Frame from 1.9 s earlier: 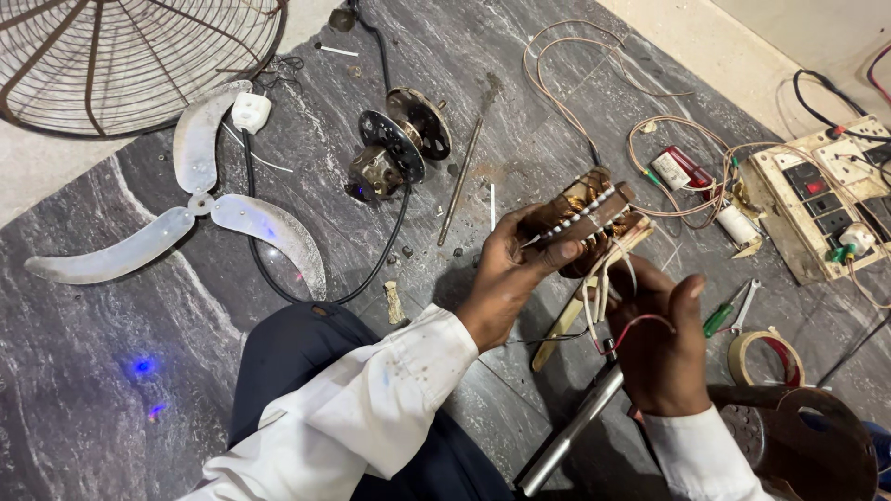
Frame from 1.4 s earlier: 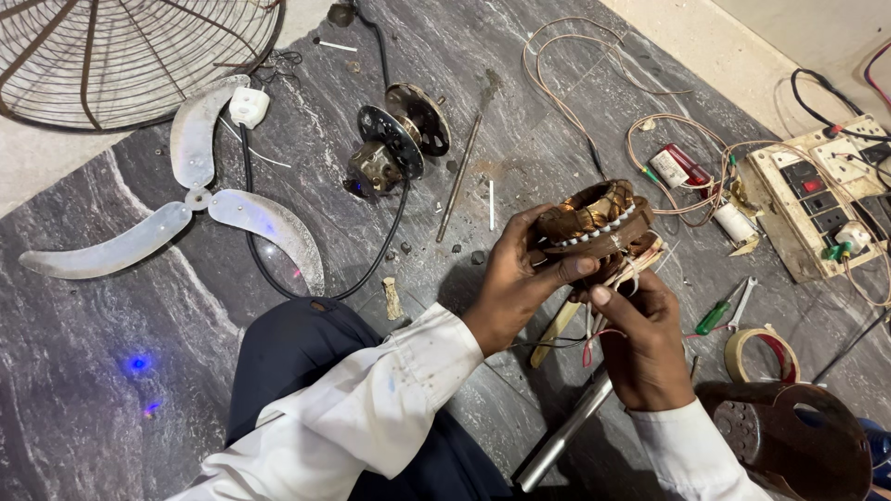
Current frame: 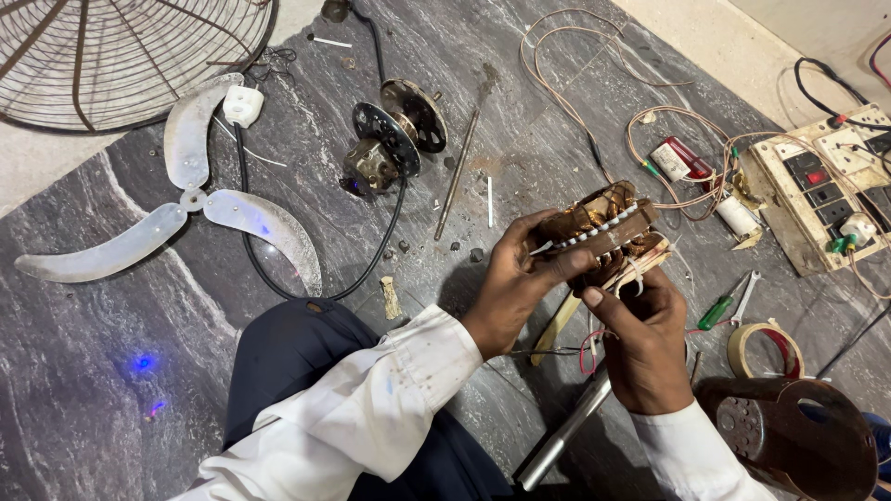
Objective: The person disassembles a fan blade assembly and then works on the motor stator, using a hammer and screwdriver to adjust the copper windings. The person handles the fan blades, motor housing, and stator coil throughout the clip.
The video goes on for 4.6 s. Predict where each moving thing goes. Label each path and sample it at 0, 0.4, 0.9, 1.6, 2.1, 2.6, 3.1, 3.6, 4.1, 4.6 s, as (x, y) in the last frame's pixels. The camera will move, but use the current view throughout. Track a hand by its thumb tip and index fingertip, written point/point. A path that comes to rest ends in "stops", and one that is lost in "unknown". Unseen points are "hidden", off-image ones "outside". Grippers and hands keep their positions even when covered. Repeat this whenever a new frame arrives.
copper-wound motor stator: (599, 237) (605, 240) (588, 230) (587, 249) (563, 243) (566, 242) (565, 240) (549, 237) (594, 253) (570, 257)
left hand: (577, 256)/(564, 214) (559, 233)/(564, 215) (561, 237)/(577, 232) (509, 223)/(582, 237) (473, 213)/(571, 230) (486, 206)/(595, 229) (487, 209)/(584, 232) (482, 204)/(570, 213) (539, 226)/(591, 249) (549, 236)/(528, 220)
right hand: (591, 293)/(599, 257) (594, 293)/(602, 256) (589, 305)/(591, 250) (527, 316)/(568, 282) (496, 337)/(528, 284) (503, 337)/(538, 271) (529, 340)/(542, 281) (570, 287)/(618, 264) (618, 266)/(642, 254) (589, 272)/(616, 247)

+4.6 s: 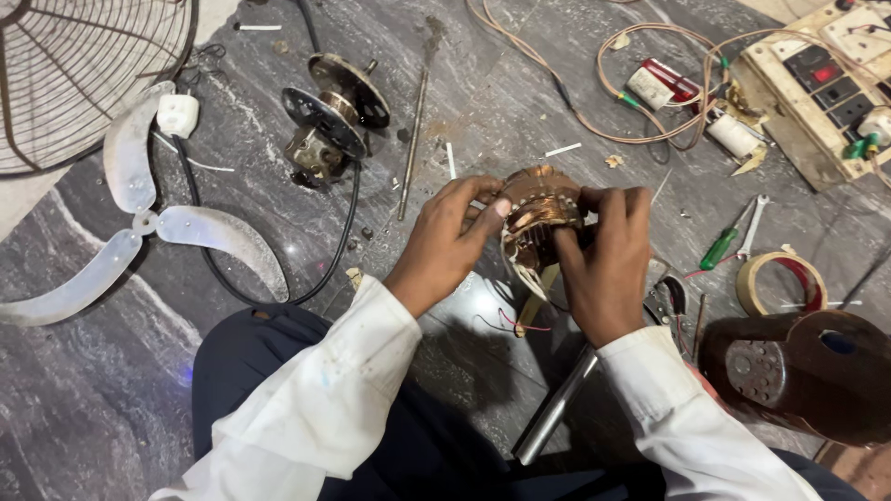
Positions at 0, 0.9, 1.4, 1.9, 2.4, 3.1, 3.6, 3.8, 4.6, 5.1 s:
copper-wound motor stator: (540, 217) (508, 232) (516, 236) (514, 235) (511, 235) (512, 233) (498, 227) stops
green-handled screwdriver: (725, 241) (725, 241) (725, 241) (725, 241) (725, 241) (725, 241) (725, 241) (696, 247) (582, 273) (544, 266)
left hand: (509, 199)/(494, 182) (527, 250)/(495, 197) (532, 246)/(495, 217) (532, 249)/(482, 213) (529, 244)/(494, 220) (534, 231)/(490, 217) (517, 223)/(470, 214) (517, 220)/(501, 204) (511, 227)/(496, 203) (509, 227)/(500, 202)
right hand: (565, 230)/(590, 199) (524, 250)/(546, 218) (516, 263)/(546, 240) (509, 264)/(540, 240) (524, 256)/(527, 233) (608, 260)/(621, 236) (625, 239)/(622, 220) (687, 231)/(706, 233) (591, 264)/(582, 269) (531, 269)/(534, 262)

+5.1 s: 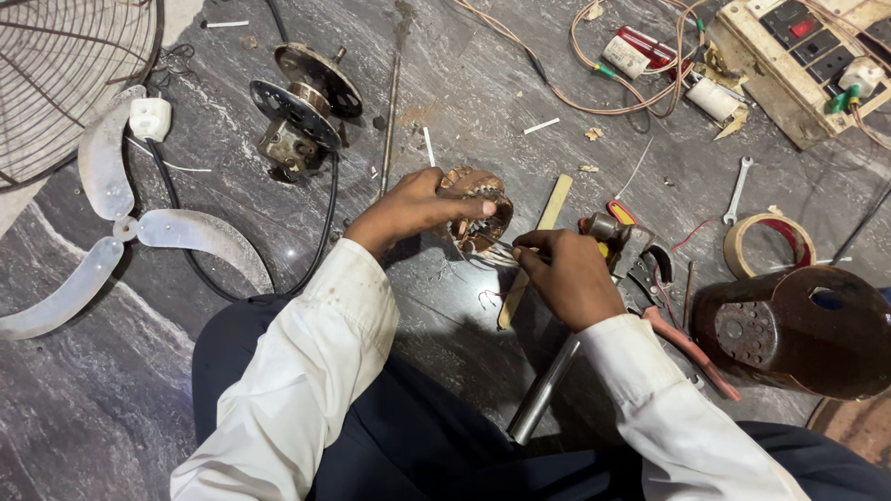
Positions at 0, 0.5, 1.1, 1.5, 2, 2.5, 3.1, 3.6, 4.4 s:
green-handled screwdriver: (526, 250) (520, 253) (519, 258) (515, 262) (515, 256) (506, 253) hidden hidden hidden
left hand: (489, 211)/(483, 185) (487, 213)/(464, 191) (490, 212)/(451, 183) (491, 210)/(451, 188) (490, 209)/(456, 190) (498, 225)/(445, 178) (494, 217)/(450, 178) (495, 214)/(451, 177) (494, 218)/(450, 169)
right hand: (519, 253)/(523, 245) (518, 251)/(523, 246) (512, 256)/(518, 259) (509, 265)/(517, 267) (521, 271)/(523, 256) (520, 278)/(514, 252) (519, 274)/(513, 245) (525, 272)/(511, 232) (516, 290)/(510, 240)

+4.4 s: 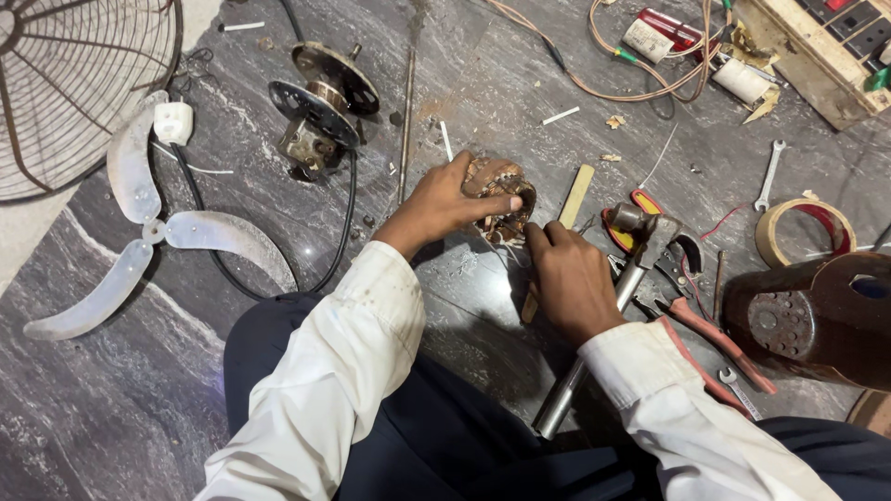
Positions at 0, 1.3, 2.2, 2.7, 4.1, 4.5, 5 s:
left hand: (516, 206)/(470, 157) (518, 210)/(473, 174) (518, 215)/(474, 178) (518, 219)/(474, 182) (513, 226)/(479, 160) stops
right hand: (540, 278)/(533, 227) (537, 244)/(536, 236) (532, 245)/(533, 237) (524, 245)/(530, 256) (520, 246)/(530, 245) (529, 249)/(534, 255) (532, 250)/(532, 260)

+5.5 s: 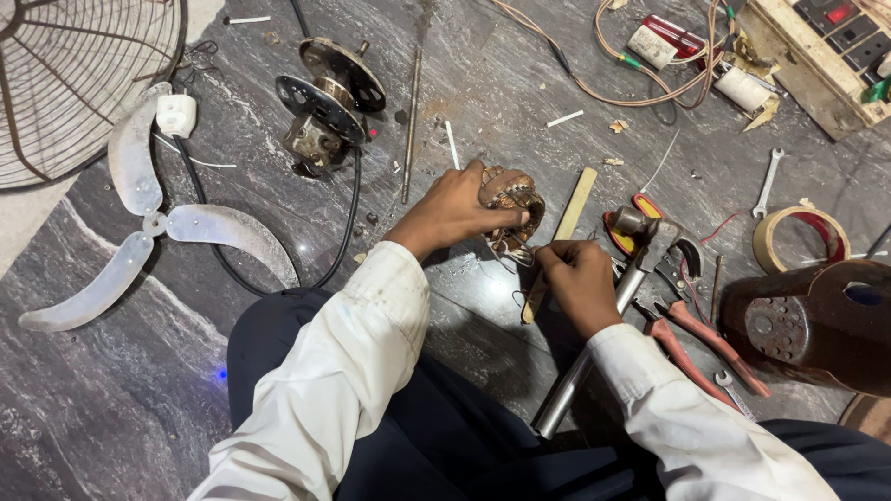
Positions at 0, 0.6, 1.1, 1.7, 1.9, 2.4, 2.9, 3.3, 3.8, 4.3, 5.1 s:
green-handled screwdriver: (542, 252) (534, 256) (540, 257) (542, 247) (542, 247) (541, 242) (545, 241) (551, 239) (574, 233) (569, 307) (569, 307)
left hand: (522, 222)/(482, 180) (520, 222)/(482, 185) (517, 221)/(478, 187) (517, 210)/(494, 189) (519, 213)/(482, 188) (522, 211)/(508, 177) (522, 220)/(479, 186) (522, 219)/(482, 186) (522, 212)/(475, 171) (524, 210)/(474, 171) (531, 219)/(474, 158)
right hand: (540, 251)/(541, 262) (541, 252)/(543, 256) (538, 258)/(545, 251) (540, 251)/(545, 246) (537, 250)/(542, 244) (539, 245)/(542, 242) (534, 247)/(538, 238) (531, 244)/(535, 236) (554, 242)/(564, 237) (579, 268)/(582, 262) (524, 235)/(527, 228)

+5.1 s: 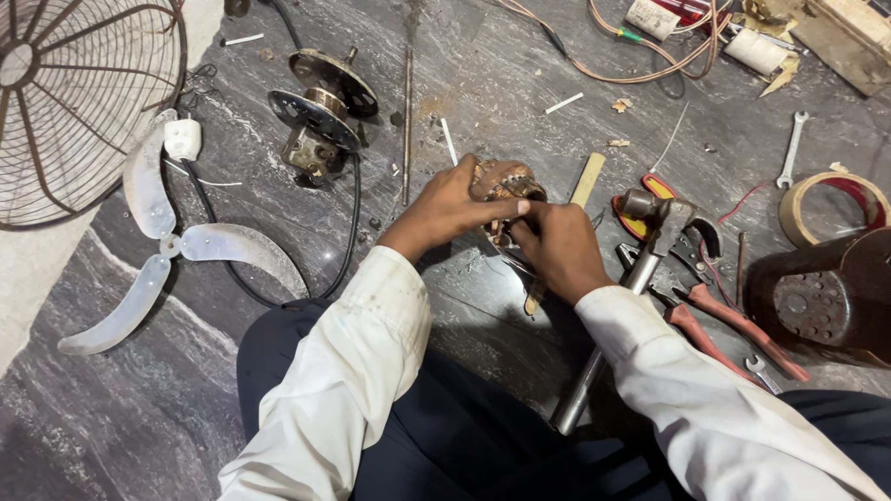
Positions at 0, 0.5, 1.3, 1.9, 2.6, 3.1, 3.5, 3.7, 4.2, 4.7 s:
copper-wound motor stator: (508, 203) (499, 204) (503, 207) (510, 183) (519, 182) (526, 204) (518, 189) (512, 194) (518, 203) (516, 217)
left hand: (521, 211)/(465, 153) (508, 207)/(473, 169) (505, 218)/(474, 162) (512, 204)/(490, 149) (530, 216)/(495, 157) (483, 161)/(492, 165) (496, 197)/(498, 181) (497, 202)/(502, 179) (505, 209)/(517, 194) (513, 217)/(521, 202)
right hand: (518, 227)/(521, 220) (602, 211)/(625, 213) (534, 221)/(539, 222) (538, 200)/(534, 210) (542, 200)/(555, 191) (538, 222)/(561, 187) (540, 207)/(564, 171) (543, 208)/(548, 183) (539, 216)/(558, 193) (539, 224)/(548, 190)

